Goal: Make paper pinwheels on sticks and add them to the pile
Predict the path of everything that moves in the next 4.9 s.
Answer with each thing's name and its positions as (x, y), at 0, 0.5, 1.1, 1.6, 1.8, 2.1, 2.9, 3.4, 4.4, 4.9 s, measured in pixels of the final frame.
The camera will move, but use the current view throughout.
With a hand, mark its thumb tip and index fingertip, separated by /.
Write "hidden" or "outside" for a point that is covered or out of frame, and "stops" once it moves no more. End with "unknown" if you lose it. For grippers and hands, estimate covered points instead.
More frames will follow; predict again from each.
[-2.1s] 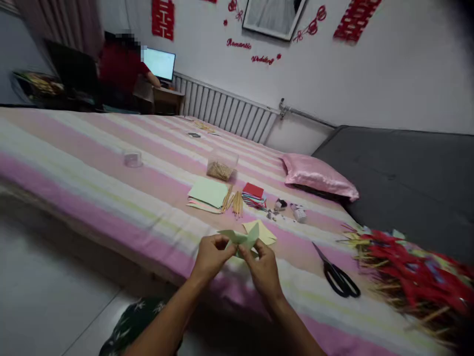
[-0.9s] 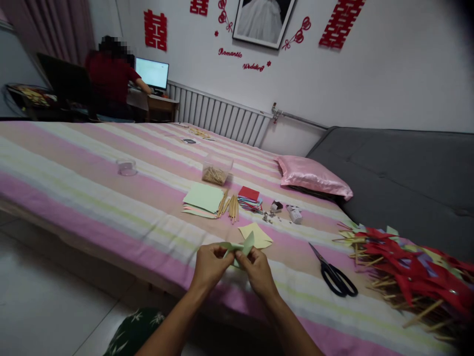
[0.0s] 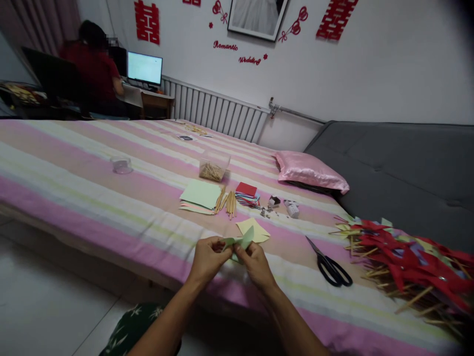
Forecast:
green paper pinwheel: (238, 241) (236, 242) (256, 248) (266, 249) (267, 249) (264, 247) (285, 252) (279, 266) (275, 259) (273, 260)
thin wooden stick: hidden hidden hidden hidden hidden hidden (242, 239) (250, 250) (244, 247) (243, 247)
left hand: (234, 249)/(234, 248) (236, 248)/(233, 250) (221, 222)/(220, 225) (227, 208)/(222, 203) (227, 207)/(222, 202) unknown
right hand: (234, 244)/(231, 244) (234, 246)/(233, 243) (258, 247)/(253, 243) (265, 248)/(260, 244) (267, 247)/(262, 244) (264, 247)/(259, 244) (283, 254)/(275, 251) (281, 259)/(280, 259) (277, 258)/(275, 255) (275, 258)/(273, 255)

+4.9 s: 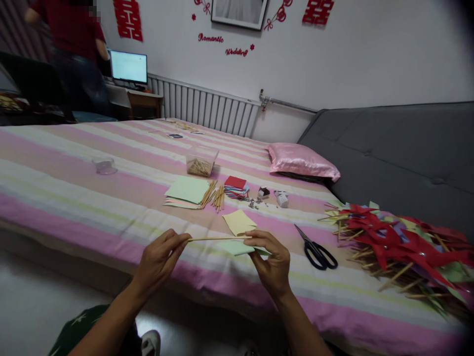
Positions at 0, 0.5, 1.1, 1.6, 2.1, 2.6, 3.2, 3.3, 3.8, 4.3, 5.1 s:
green paper pinwheel: (245, 248) (245, 248) (244, 248) (244, 248) (244, 248) (244, 248) (243, 247) (244, 247) (244, 248) (240, 249) (226, 258)
thin wooden stick: (217, 238) (217, 239) (215, 239) (216, 239) (216, 238) (216, 238) (214, 238) (215, 238) (216, 237) (212, 248) (215, 249)
left hand: (186, 244)/(193, 239) (184, 243)/(192, 238) (183, 243)/(193, 237) (182, 243)/(192, 235) (182, 243)/(192, 235) (182, 243)/(192, 235) (181, 243)/(192, 234) (180, 243)/(191, 234) (184, 243)/(192, 237) (190, 249)/(192, 255) (199, 255)/(211, 250)
right hand: (249, 246)/(245, 243) (248, 246)/(244, 243) (246, 247)/(244, 244) (246, 247)/(244, 245) (247, 248)/(244, 245) (246, 247)/(244, 245) (245, 247)/(243, 244) (245, 247)/(243, 244) (245, 246)/(243, 244) (239, 248)/(238, 247) (234, 255)/(229, 254)

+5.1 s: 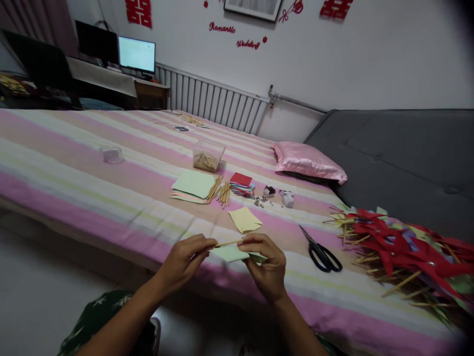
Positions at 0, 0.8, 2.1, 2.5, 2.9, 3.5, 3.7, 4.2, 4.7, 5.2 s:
green paper pinwheel: (236, 254) (239, 251) (249, 207) (242, 208) (241, 208) (239, 208) (239, 208) (240, 208) (242, 207) (250, 208)
thin wooden stick: (224, 244) (227, 242) (237, 197) (238, 200) (236, 203) (235, 202) (235, 203) (235, 202) (232, 203) (234, 206)
left hand: (208, 249)/(220, 245) (210, 247)/(223, 243) (228, 203)/(230, 202) (228, 204)/(233, 202) (223, 206)/(232, 202) (220, 206)/(230, 201) (220, 206)/(230, 201) (221, 205)/(230, 201) (224, 206)/(230, 204) (230, 208)/(234, 208)
right hand: (243, 251)/(240, 250) (245, 249)/(243, 248) (256, 206)/(253, 203) (249, 208)/(246, 204) (249, 209)/(246, 205) (247, 210)/(244, 206) (247, 210)/(244, 205) (247, 210)/(245, 206) (249, 208)/(249, 205) (251, 208)/(252, 205)

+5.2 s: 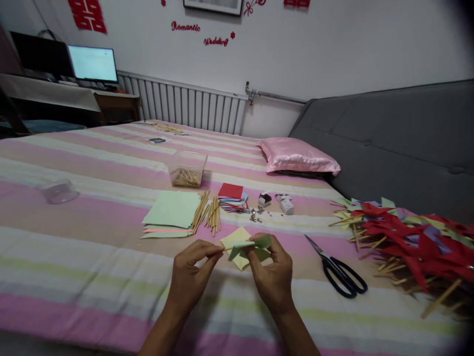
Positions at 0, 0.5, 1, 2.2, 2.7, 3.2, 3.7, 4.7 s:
green paper pinwheel: (248, 247) (246, 231) (247, 222) (255, 234) (257, 234) (257, 234) (247, 223) (244, 237)
thin wooden stick: (225, 249) (225, 244) (226, 240) (231, 249) (234, 253) (234, 253) (226, 242) (219, 247)
left hand: (221, 253)/(226, 251) (218, 250)/(221, 252) (219, 250)/(223, 249) (224, 256)/(228, 259) (227, 258)/(231, 264) (227, 258)/(231, 266) (220, 252)/(224, 255) (210, 251)/(213, 253)
right hand: (249, 247)/(250, 242) (262, 232)/(264, 226) (254, 239)/(257, 239) (261, 236)/(260, 229) (262, 236)/(259, 231) (261, 236)/(259, 231) (270, 233)/(269, 230) (266, 240)/(263, 229)

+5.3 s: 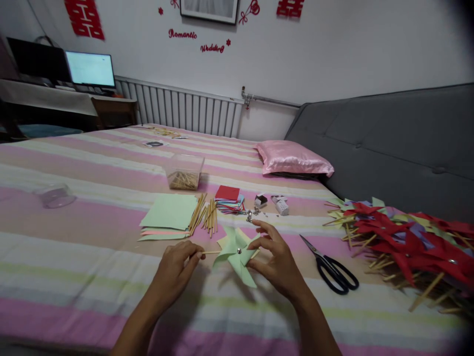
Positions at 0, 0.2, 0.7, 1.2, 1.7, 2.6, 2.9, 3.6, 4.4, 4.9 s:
green paper pinwheel: (238, 252) (237, 252) (239, 250) (239, 250) (234, 251) (239, 272) (241, 267) (217, 212) (369, 228) (386, 250)
thin wooden stick: (211, 252) (210, 252) (209, 253) (209, 253) (205, 252) (216, 262) (217, 258) (216, 245) (352, 264) (356, 278)
left hand: (202, 253)/(204, 261) (200, 252)/(203, 260) (204, 253)/(206, 263) (204, 253)/(207, 262) (198, 252)/(201, 256) (203, 257)/(207, 261) (205, 254)/(210, 256) (222, 255)/(221, 254) (223, 283)/(216, 257) (219, 301)/(214, 266)
right hand: (248, 259)/(248, 253) (246, 266)/(248, 256) (244, 264)/(248, 260) (244, 261)/(244, 258) (257, 245)/(250, 230) (251, 279)/(247, 270) (254, 271)/(248, 261) (216, 280)/(212, 280) (338, 275)/(332, 276) (347, 285)/(339, 278)

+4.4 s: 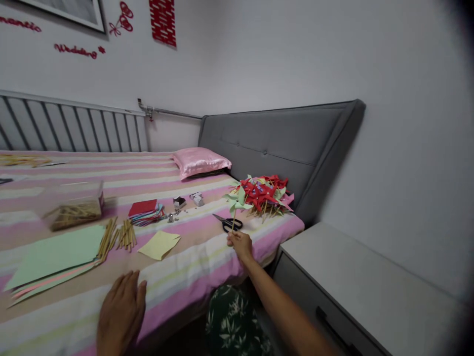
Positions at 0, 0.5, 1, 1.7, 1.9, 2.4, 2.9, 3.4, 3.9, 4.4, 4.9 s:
green paper pinwheel: (237, 199) (247, 207) (247, 207) (253, 203) (255, 181) (263, 173) (262, 179) (262, 179) hidden hidden hidden
thin wooden stick: (233, 222) (238, 229) (238, 229) (244, 224) (250, 201) (260, 183) hidden hidden hidden hidden hidden
yellow paper square: (159, 245) (159, 245) (159, 245) (159, 245) (159, 245) (159, 245) (159, 245) (159, 245) (161, 256) (143, 248) (137, 259)
left hand: (146, 285)/(138, 272) (146, 301)/(137, 281) (146, 300)/(137, 281) (148, 304)/(138, 284) (150, 303)/(138, 284) unknown
right hand: (228, 233)/(227, 235) (234, 235)/(233, 235) (234, 235)/(233, 235) (239, 229)/(237, 230) (246, 205)/(245, 206) (258, 178)/(260, 179) (263, 184)/(266, 185) (188, 219)/(190, 218) (162, 248)/(161, 244) (149, 234)/(149, 233) (154, 248)/(146, 249)

